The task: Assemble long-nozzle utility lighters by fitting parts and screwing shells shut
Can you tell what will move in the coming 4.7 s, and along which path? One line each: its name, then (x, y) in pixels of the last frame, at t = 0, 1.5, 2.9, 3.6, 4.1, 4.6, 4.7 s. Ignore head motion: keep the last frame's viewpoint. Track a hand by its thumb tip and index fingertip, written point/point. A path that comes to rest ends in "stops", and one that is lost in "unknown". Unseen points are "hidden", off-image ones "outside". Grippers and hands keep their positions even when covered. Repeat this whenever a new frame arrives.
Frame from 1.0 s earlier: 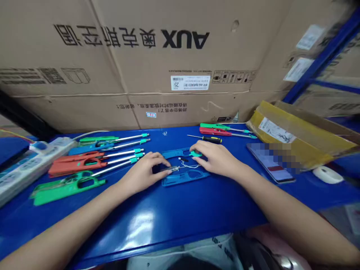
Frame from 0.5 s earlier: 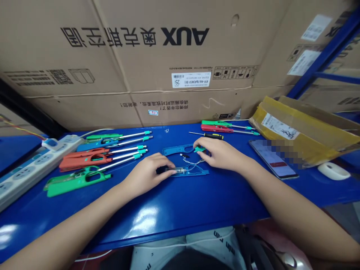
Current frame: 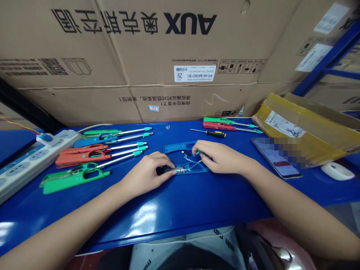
open blue lighter body with fuel tank, wires and nozzle: (184, 170) (181, 169) (183, 169) (178, 174) (179, 174) (181, 172) (182, 172)
small green lighter trigger: (197, 153) (196, 162) (194, 158) hidden hidden hidden hidden
right hand: (202, 156)/(195, 158) (188, 165)/(190, 171) (185, 161)/(189, 167) (183, 172)/(186, 174) (187, 171)/(191, 174) (189, 170)/(194, 174) (189, 170)/(194, 174)

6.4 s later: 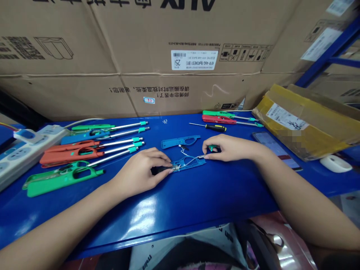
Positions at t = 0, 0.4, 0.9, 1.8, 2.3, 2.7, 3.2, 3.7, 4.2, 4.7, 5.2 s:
open blue lighter body with fuel tank, wires and nozzle: (182, 164) (181, 164) (181, 163) (183, 171) (181, 170) (183, 172) (185, 171) (184, 171) (183, 174) (182, 179) (182, 176)
small green lighter trigger: (211, 149) (214, 150) (213, 153) (200, 152) (198, 155) (196, 158) (191, 150) (187, 157) (191, 153) hidden hidden
left hand: (171, 169)/(175, 169) (171, 168)/(174, 167) (171, 167)/(175, 167) (175, 175)/(179, 174) (175, 176)/(179, 173) (181, 171)/(186, 163) (180, 171)/(188, 166) (179, 169)/(187, 165) (178, 170)/(182, 168) (181, 191)/(182, 172) (179, 182)/(182, 171)
right hand: (206, 158)/(206, 156) (208, 159)/(209, 160) (208, 162)/(209, 163) (193, 157)/(191, 158) (190, 164)/(190, 163) (190, 170)/(188, 167) (190, 153)/(184, 149) (186, 161)/(184, 157) (192, 155)/(184, 156) (195, 156)/(188, 166) (189, 172)/(185, 168)

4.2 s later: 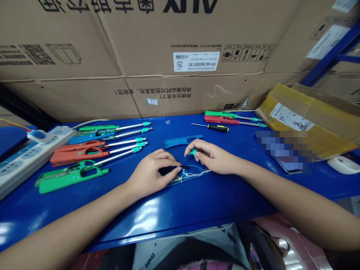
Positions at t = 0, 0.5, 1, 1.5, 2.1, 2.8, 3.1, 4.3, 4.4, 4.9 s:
open blue lighter body with fuel tank, wires and nozzle: (186, 174) (184, 179) (184, 175) (184, 173) (185, 174) (185, 174) (186, 172) (178, 166) stops
small green lighter trigger: (193, 153) hidden hidden hidden hidden hidden (201, 151) (198, 148) (199, 148) (195, 152)
left hand: (180, 169)/(184, 167) (183, 191)/(184, 171) (181, 181)/(184, 171) (181, 179)/(185, 164) (182, 180)/(185, 170) (183, 180)/(186, 173) (180, 177)/(187, 168) (177, 173)/(182, 163) (177, 173)/(182, 163) (178, 171)/(185, 158)
right hand: (194, 155)/(186, 156) (197, 156)/(191, 165) (191, 172)/(187, 168) (191, 166)/(190, 166) (193, 170)/(192, 171) (193, 170)/(195, 170) (194, 155)/(191, 156) (194, 152)/(191, 152) (194, 152)/(193, 151) (192, 157)/(189, 153)

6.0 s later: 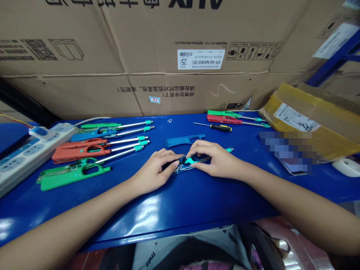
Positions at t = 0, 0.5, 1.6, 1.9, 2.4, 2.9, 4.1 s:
left hand: (180, 163)/(189, 158) (182, 162)/(189, 158) (186, 160)/(185, 156) (187, 160)/(187, 155) (188, 161)/(186, 156) (187, 160)/(184, 154) (186, 161)/(182, 154)
right hand: (193, 164)/(188, 161) (189, 165)/(185, 161) (192, 162)/(188, 163) (191, 161)/(186, 162) (191, 163)/(185, 162) (195, 159)/(193, 161) (194, 163)/(196, 163)

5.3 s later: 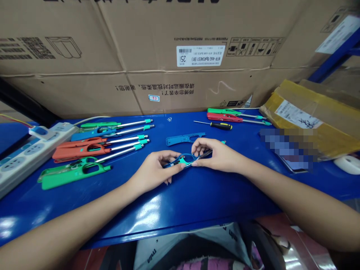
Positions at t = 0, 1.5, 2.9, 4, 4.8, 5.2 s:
left hand: (187, 165)/(184, 159) (184, 168)/(184, 159) (183, 163)/(181, 157) (184, 167)/(184, 159) (185, 168)/(184, 158) (182, 160)/(183, 159)
right hand: (192, 165)/(193, 156) (202, 160)/(202, 160) (202, 150)/(198, 155) (202, 159)/(198, 161) (201, 160)/(201, 162) (200, 163)/(202, 163)

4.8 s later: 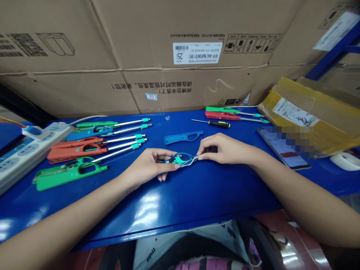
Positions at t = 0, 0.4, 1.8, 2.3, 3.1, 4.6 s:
left hand: (182, 167)/(182, 157) (180, 159)/(180, 158) (185, 165)/(186, 164) (187, 168)/(188, 160) (185, 164)/(191, 160) (185, 165)/(189, 161)
right hand: (199, 159)/(199, 160) (198, 161)/(199, 162) (193, 162)/(192, 163) (194, 164)/(195, 164) (193, 160)/(191, 162) (193, 163)/(194, 164)

